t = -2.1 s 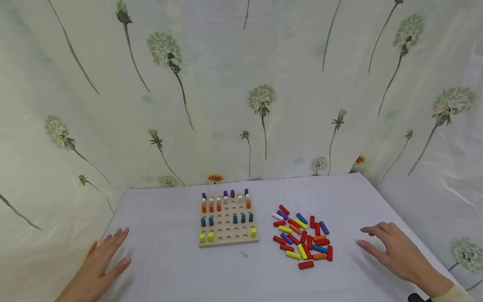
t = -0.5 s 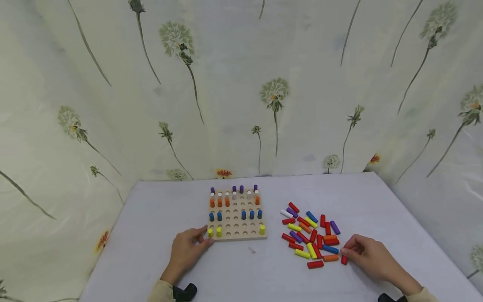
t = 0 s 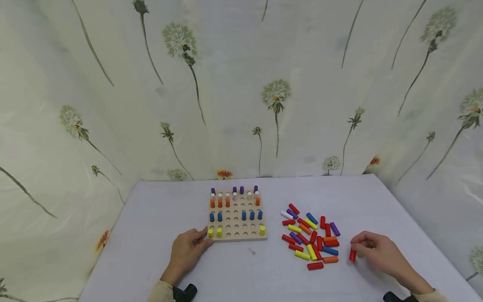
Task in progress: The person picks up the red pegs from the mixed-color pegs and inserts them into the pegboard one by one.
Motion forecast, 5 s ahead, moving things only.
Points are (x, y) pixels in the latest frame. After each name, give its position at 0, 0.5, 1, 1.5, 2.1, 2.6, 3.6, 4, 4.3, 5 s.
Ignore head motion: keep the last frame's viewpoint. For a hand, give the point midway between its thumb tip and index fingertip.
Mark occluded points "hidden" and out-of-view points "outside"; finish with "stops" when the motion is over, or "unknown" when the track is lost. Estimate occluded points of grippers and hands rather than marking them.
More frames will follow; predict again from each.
red wooden peg: (353, 253) (312, 219) (259, 211) (227, 217) (214, 223) stops
right hand: (356, 240) (322, 213) (270, 205) (237, 211) (225, 216) (221, 218) (219, 220) (219, 219) (219, 220) (242, 209)

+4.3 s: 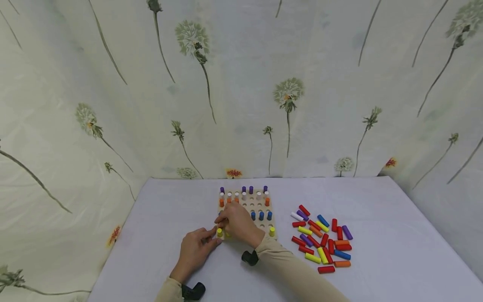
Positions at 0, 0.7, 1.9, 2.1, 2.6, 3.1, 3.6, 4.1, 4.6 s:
red wooden peg: (298, 242) hidden (297, 242) (296, 241) (293, 234) (291, 228) (284, 218) (268, 217) (252, 220)
right hand: (228, 220) (252, 209) (297, 239) (298, 239) (297, 230) (298, 222) (293, 214) (279, 211) (262, 214)

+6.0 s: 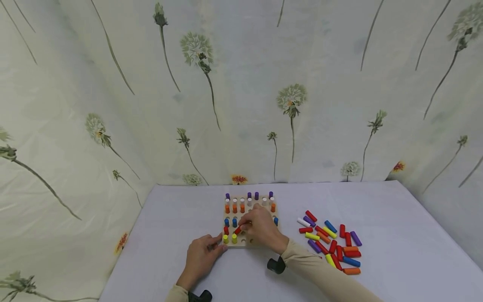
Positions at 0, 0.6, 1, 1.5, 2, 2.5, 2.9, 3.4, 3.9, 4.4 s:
right hand: (249, 223) (247, 224) (247, 225) (244, 224) (242, 225) (245, 224) (268, 219) (302, 222) (303, 230) (302, 222)

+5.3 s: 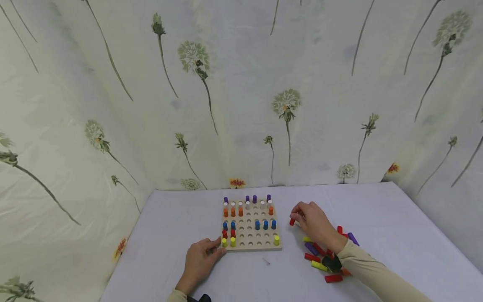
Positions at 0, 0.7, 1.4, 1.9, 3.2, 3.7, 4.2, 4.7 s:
red wooden peg: (293, 221) (279, 216) (254, 222) (245, 231) (242, 234) stops
right hand: (299, 213) (289, 213) (265, 216) (255, 224) (248, 227) (247, 228) (249, 228) (278, 214)

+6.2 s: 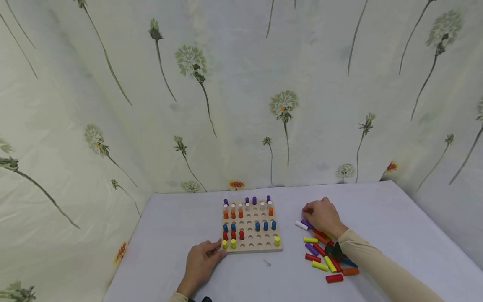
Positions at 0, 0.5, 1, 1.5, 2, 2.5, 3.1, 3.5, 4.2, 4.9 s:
red wooden peg: (306, 215) (307, 207) (310, 207) (299, 207) (285, 213) (270, 223) (258, 230) (255, 232) (253, 235) (251, 235)
right hand: (309, 211) (312, 205) (317, 202) (309, 203) (296, 209) (282, 218) (270, 224) (267, 226) (261, 229) (257, 230)

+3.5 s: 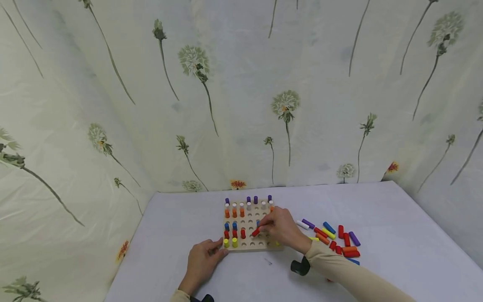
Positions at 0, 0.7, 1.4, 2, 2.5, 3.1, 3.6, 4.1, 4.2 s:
right hand: (268, 225) (263, 228) (258, 229) (257, 229) (280, 218) (324, 213) (343, 224) stops

